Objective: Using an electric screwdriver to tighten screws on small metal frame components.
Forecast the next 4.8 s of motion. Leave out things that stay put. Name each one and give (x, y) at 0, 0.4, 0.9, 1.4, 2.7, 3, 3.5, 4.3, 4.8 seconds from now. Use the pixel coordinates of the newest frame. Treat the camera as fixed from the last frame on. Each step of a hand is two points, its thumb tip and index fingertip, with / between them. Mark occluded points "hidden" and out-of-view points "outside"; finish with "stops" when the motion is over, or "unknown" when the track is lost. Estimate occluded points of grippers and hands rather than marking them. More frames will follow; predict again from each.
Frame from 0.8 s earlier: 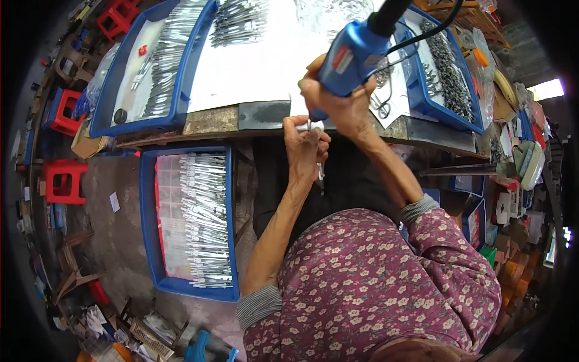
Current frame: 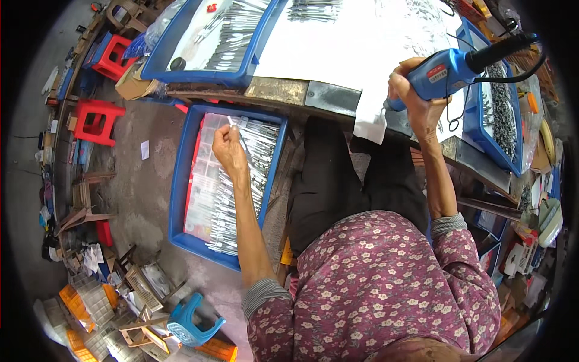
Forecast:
blue electric screwdriver: (441, 74) (431, 78) (433, 83) (427, 95) (450, 81) (449, 83) (448, 82) (449, 74) (447, 74)
left hand: (235, 129)/(234, 129) (236, 136)/(223, 134) (309, 44)/(312, 37) (332, 21)/(337, 17) (379, 130)/(370, 118) (379, 126)/(369, 117) (378, 124)/(367, 117) (369, 122)/(368, 116) (372, 124)/(367, 117)
right hand: (395, 75)/(399, 67) (389, 80)/(395, 71) (389, 84)/(399, 70) (387, 91)/(399, 78) (401, 77)/(410, 66) (400, 83)/(408, 68) (399, 81)/(406, 68) (399, 83)/(404, 67) (396, 76)/(404, 65)

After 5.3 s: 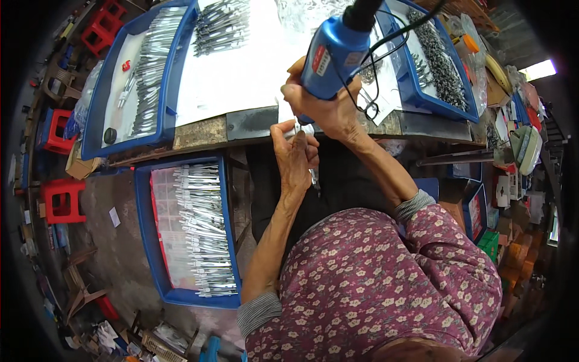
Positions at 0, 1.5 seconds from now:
blue electric screwdriver: (333, 60) (351, 59)

